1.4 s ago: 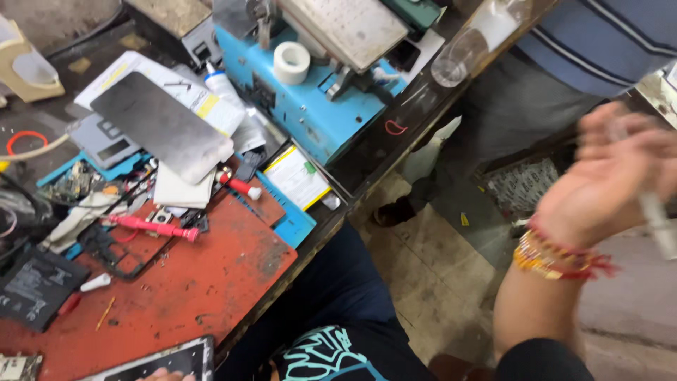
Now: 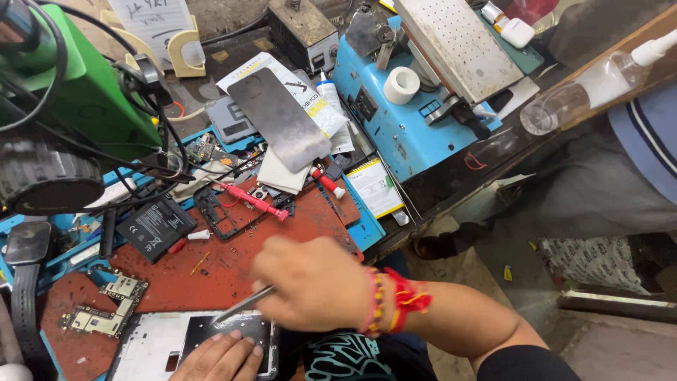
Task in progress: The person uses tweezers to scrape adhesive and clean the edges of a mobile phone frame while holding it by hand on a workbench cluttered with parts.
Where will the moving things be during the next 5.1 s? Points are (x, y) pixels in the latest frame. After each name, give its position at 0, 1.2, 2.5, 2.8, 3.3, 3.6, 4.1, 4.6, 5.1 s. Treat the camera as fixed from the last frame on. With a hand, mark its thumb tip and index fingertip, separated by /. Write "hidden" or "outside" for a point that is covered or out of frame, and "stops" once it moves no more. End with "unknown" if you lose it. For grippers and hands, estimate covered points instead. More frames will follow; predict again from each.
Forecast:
phone frame, silver and black: (193, 349) (196, 342) (196, 350) (204, 352) (203, 353) (204, 350) stops
metal tweezers: (254, 300) (338, 320) (338, 327) (349, 324) (383, 274) (376, 273) (328, 256) (351, 273) (341, 302)
left hand: (246, 355)/(257, 345) (257, 364)/(254, 340) (248, 378)/(246, 349) outside/(250, 358) outside/(247, 365) outside/(248, 364) outside/(254, 360) (262, 378)/(257, 351) (263, 372)/(258, 351)
right hand: (263, 296)/(272, 282) (310, 324)/(287, 314) (305, 340)/(284, 324) (310, 344)/(289, 332) (331, 303)/(325, 306) (323, 295)/(318, 295) (301, 254)/(289, 245) (311, 265)/(310, 269) (303, 305)/(308, 299)

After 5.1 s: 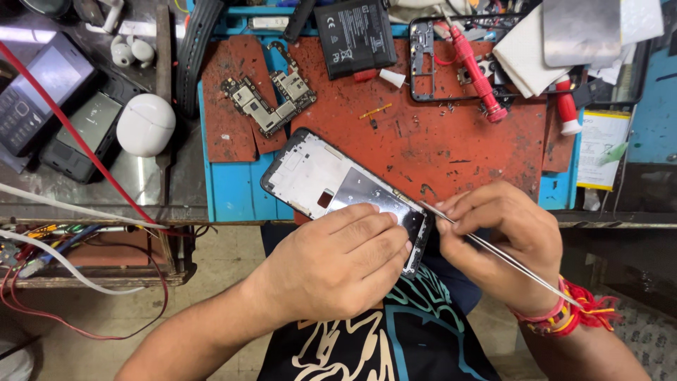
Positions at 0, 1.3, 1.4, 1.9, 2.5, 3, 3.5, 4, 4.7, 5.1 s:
phone frame, silver and black: (346, 203) (360, 187) (360, 188) (357, 194) (345, 194) (345, 197) (343, 197) stops
metal tweezers: (500, 254) outside outside outside (588, 260) (504, 269) (504, 265) (478, 240) (468, 236) (454, 212)
phone display panel with orange flex cable: hidden outside outside (605, 24) (559, 31) stops
left hand: (392, 266)/(398, 244) (395, 256)/(414, 232) (397, 257)/(416, 233) (394, 261)/(410, 241) (395, 262)/(404, 238) (400, 264)/(406, 240) (402, 261)/(405, 237) (399, 254)/(397, 237) (389, 262)/(391, 241) (388, 262)/(389, 243)
right hand: (444, 226)/(463, 227) outside outside (639, 75)/(609, 100) (530, 232)/(542, 239) (444, 232)/(463, 234) (441, 228)/(465, 232) (419, 216)/(439, 211) (407, 210)/(424, 203) (401, 199)/(413, 191)

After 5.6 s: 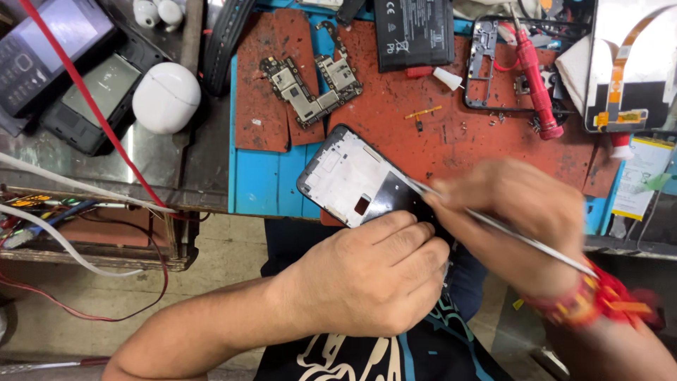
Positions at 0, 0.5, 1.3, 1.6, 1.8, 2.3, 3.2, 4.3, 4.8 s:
phone frame, silver and black: (381, 205) (380, 205) (380, 209) (379, 210) (381, 210) (376, 212) (349, 199) (347, 204) (349, 206)
metal tweezers: (501, 228) (601, 294) (464, 194) (404, 134) (400, 99) (449, 90) (602, 228) (557, 239) (590, 266)
left hand: (423, 284)/(428, 263) (422, 284)/(424, 265) (414, 289)/(417, 266) (417, 294)/(421, 270) (420, 295)/(416, 273) (418, 298)/(414, 276) (405, 287)/(413, 250) stops
right hand: (430, 201)/(447, 197) (524, 228)/(512, 207) (434, 146)/(403, 88) (383, 146)/(382, 122) (379, 120)/(382, 106) (420, 93)/(428, 87) (623, 205)/(556, 210) (477, 213)/(500, 213) (513, 225)/(540, 230)

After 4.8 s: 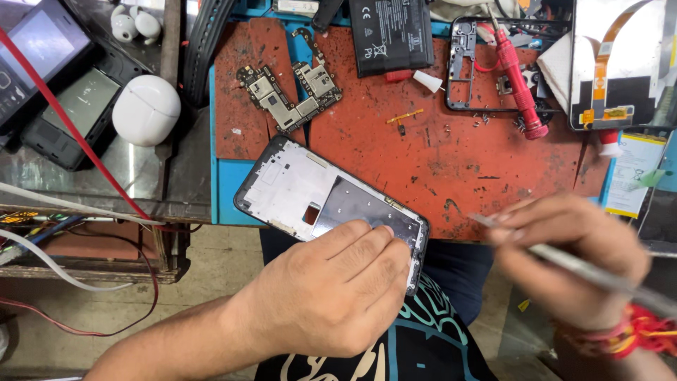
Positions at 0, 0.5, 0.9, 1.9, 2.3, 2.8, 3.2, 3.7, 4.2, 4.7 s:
phone frame, silver and black: (331, 215) (329, 213) (330, 212) (332, 215) (331, 211) (324, 194) (327, 202) (329, 206) stops
metal tweezers: (577, 267) (520, 279) (538, 270) (529, 287) (500, 319) (555, 270) (546, 238) (525, 251) (524, 251) (537, 261)
left hand: (389, 291)/(395, 260) (388, 293)/(396, 256) (385, 300)/(392, 262) (387, 318)/(387, 267) (388, 308)/(394, 266) (398, 287)/(398, 245) (394, 297)/(394, 247) (393, 295)/(390, 245) (391, 300)/(388, 244) (390, 295)/(384, 247)
right hand: (500, 227)/(526, 232) (448, 238)/(473, 243) (448, 244)/(474, 244) (465, 237)/(489, 244) (476, 270)/(492, 267) (493, 255)/(528, 244) (476, 238)/(528, 217) (459, 237)/(500, 231) (455, 235)/(495, 238) (468, 231)/(506, 241)

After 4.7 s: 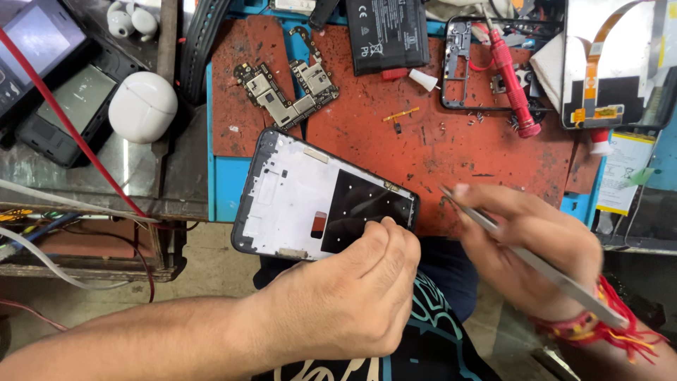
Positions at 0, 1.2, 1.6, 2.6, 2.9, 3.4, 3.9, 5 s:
phone frame, silver and black: (326, 205) (329, 209) (328, 209) (336, 231) (337, 234) (335, 233) (336, 232) (318, 213)
metal tweezers: (531, 257) (504, 274) (490, 298) (458, 301) (467, 301) (491, 294) (479, 292) (475, 263)
left hand: (389, 291)/(383, 244) (390, 295)/(391, 242) (388, 288)/(391, 239) (397, 291)/(396, 235) (400, 291)/(400, 235) (399, 291)/(395, 241) (399, 291)/(400, 237) (378, 287)/(380, 262)
right hand: (464, 229)/(502, 237) (442, 246)/(484, 262) (432, 252)/(471, 258) (429, 254)/(449, 261) (427, 256)/(455, 264) (433, 248)/(475, 263) (429, 237)/(460, 245) (448, 244)/(449, 232)

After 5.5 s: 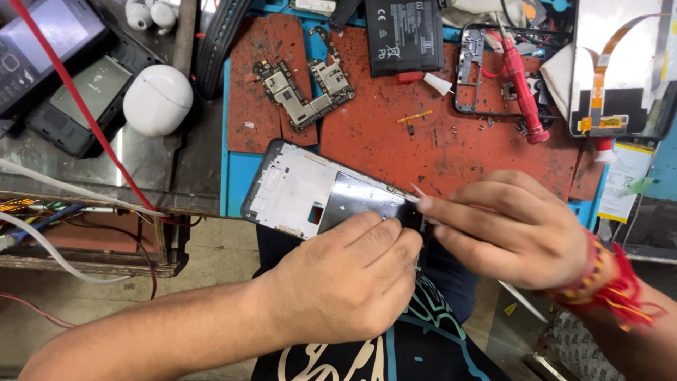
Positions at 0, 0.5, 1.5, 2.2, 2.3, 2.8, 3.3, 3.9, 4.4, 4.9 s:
phone frame, silver and black: (334, 207) (337, 207) (336, 215) (384, 236) (388, 237) (383, 238) (383, 235) (378, 243) (387, 290) (343, 288)
metal tweezers: (478, 254) (508, 270) (393, 209) (456, 247) (442, 235) (427, 227) (445, 235) (481, 277) (455, 177) (518, 179)
left hand: (395, 282)/(396, 260) (393, 284)/(396, 258) (390, 293)/(389, 265) (415, 332)/(414, 307) (418, 335)/(414, 312) (414, 336)/(407, 315) (410, 333)/(404, 313) (396, 342)/(388, 327) (390, 371)/(411, 371) (333, 354)/(321, 361)
right hand: (455, 241)/(447, 223) (479, 258)/(474, 238) (376, 208)/(353, 186) (428, 234)/(406, 209) (420, 227)/(405, 204) (399, 213)/(394, 199) (400, 212)/(393, 197) (449, 233)/(444, 216) (447, 183)/(451, 174) (451, 189)/(446, 189)

